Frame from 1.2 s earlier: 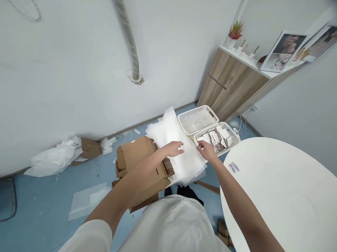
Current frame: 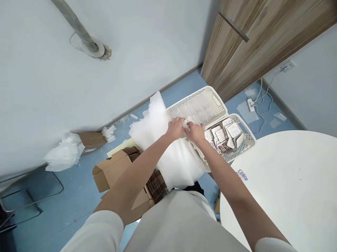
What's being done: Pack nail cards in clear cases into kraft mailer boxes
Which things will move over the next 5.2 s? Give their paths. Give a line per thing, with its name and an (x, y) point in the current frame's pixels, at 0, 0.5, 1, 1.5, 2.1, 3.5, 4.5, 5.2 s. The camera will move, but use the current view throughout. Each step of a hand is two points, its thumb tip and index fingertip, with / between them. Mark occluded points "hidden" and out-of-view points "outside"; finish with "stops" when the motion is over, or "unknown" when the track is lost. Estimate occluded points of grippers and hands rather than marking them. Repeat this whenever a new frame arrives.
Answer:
clear hinged plastic case: (186, 124) (176, 139) (185, 217) outside outside outside outside outside
left hand: (182, 127)/(186, 120) (174, 148)/(173, 138) (172, 239)/(178, 216) outside outside outside outside outside
right hand: (185, 129)/(187, 126) (181, 144)/(179, 136) (197, 243)/(190, 212) outside outside outside outside outside

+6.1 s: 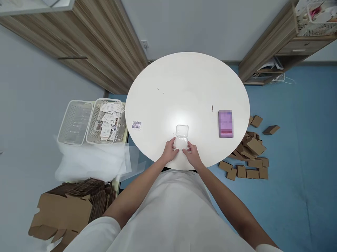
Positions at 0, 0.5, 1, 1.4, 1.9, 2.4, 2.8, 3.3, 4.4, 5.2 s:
clear hinged plastic case: (182, 138) (182, 135) (182, 132) (182, 131) (182, 131) (182, 131) (182, 131) (182, 131) (183, 131) (176, 139)
card of purple press-on nails: (137, 125) (137, 125) (137, 125) (137, 125) (136, 126) (139, 126) (137, 128) (163, 140) (182, 137) (176, 144)
left hand: (178, 150)/(175, 138) (179, 149)/(175, 138) (179, 148)/(175, 137) (162, 148)/(161, 139) (132, 132)/(133, 122) (134, 132)/(135, 122) (133, 132)/(134, 123) (158, 146)/(160, 134) (179, 144)/(176, 134) (170, 149)/(170, 140)
right hand: (184, 149)/(187, 142) (185, 147)/(188, 140) (184, 148)/(188, 139) (175, 146)/(175, 138) (144, 134)/(144, 125) (142, 131)/(142, 121) (141, 133)/(141, 122) (167, 147)/(167, 133) (185, 144)/(188, 132) (184, 142)/(184, 138)

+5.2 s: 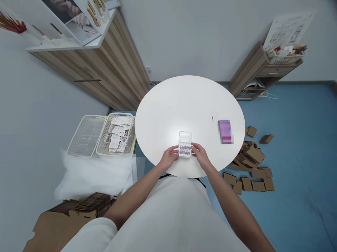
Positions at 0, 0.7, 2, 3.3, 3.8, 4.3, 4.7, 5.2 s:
clear hinged plastic case: (185, 145) (178, 155) (191, 153) (165, 147) (144, 134) (143, 130) stops
card of purple press-on nails: (185, 150) (175, 162) (191, 155) (165, 147) (144, 133) (143, 130) stops
left hand: (180, 155)/(179, 147) (166, 166)/(169, 156) (187, 162)/(188, 167) (163, 152)/(159, 144) (142, 139)/(139, 132) stops
right hand: (193, 147)/(191, 144) (186, 153)/(186, 149) (200, 162)/(202, 150) (167, 154)/(172, 144) (143, 140)/(150, 130) unknown

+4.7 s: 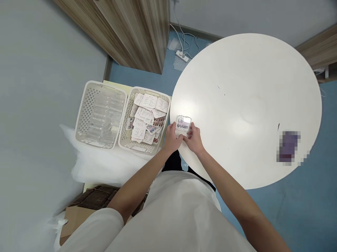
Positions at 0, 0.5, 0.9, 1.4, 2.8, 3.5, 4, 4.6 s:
white foam wrapping sheet: hidden hidden hidden hidden (129, 165) (129, 165) (123, 189) (152, 193)
left hand: (181, 134)/(176, 122) (182, 135)/(175, 123) (185, 140)/(173, 129) (198, 186)/(190, 169) (127, 200)/(124, 184) (119, 182)/(117, 172) (107, 204)/(104, 182) (142, 204)/(133, 190)
right hand: (181, 136)/(192, 121) (190, 142)/(199, 127) (205, 155)/(209, 140) (213, 176)/(208, 166) (136, 184)/(133, 174) (135, 169)/(128, 161) (104, 221)/(108, 202) (147, 228)/(147, 201)

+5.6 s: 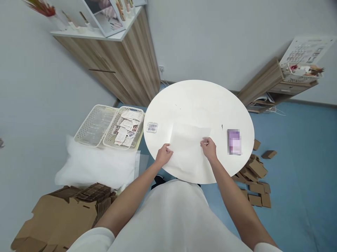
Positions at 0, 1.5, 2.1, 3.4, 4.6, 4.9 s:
clear hinged plastic case: (152, 127) (152, 127) (152, 128) (193, 159) (191, 166) (191, 165)
card of purple press-on nails: (152, 127) (152, 127) (152, 128) (193, 160) hidden hidden
left hand: (172, 152)/(171, 146) (177, 153)/(176, 144) (150, 136)/(147, 128) (187, 167)/(189, 158) (185, 169)/(187, 165) (187, 168)/(189, 163)
right hand: (202, 143)/(202, 139) (191, 148)/(195, 136) (150, 134)/(156, 128) (198, 170)/(198, 159) (195, 175)/(193, 167) (199, 170)/(195, 166)

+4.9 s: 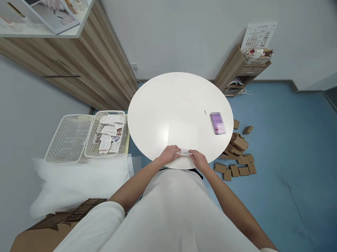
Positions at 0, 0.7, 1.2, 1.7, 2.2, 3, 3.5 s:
left hand: (181, 155)/(182, 151) (178, 142)/(179, 136) (180, 150)/(184, 141) (182, 155)/(184, 147) (177, 146)/(178, 144) (180, 151)/(184, 142) (181, 154)/(183, 142)
right hand: (192, 155)/(188, 152) (189, 139)/(186, 139) (197, 140)/(194, 136) (187, 154)/(183, 147) (186, 146)/(184, 143) (191, 141)/(197, 134) (190, 141)/(191, 141)

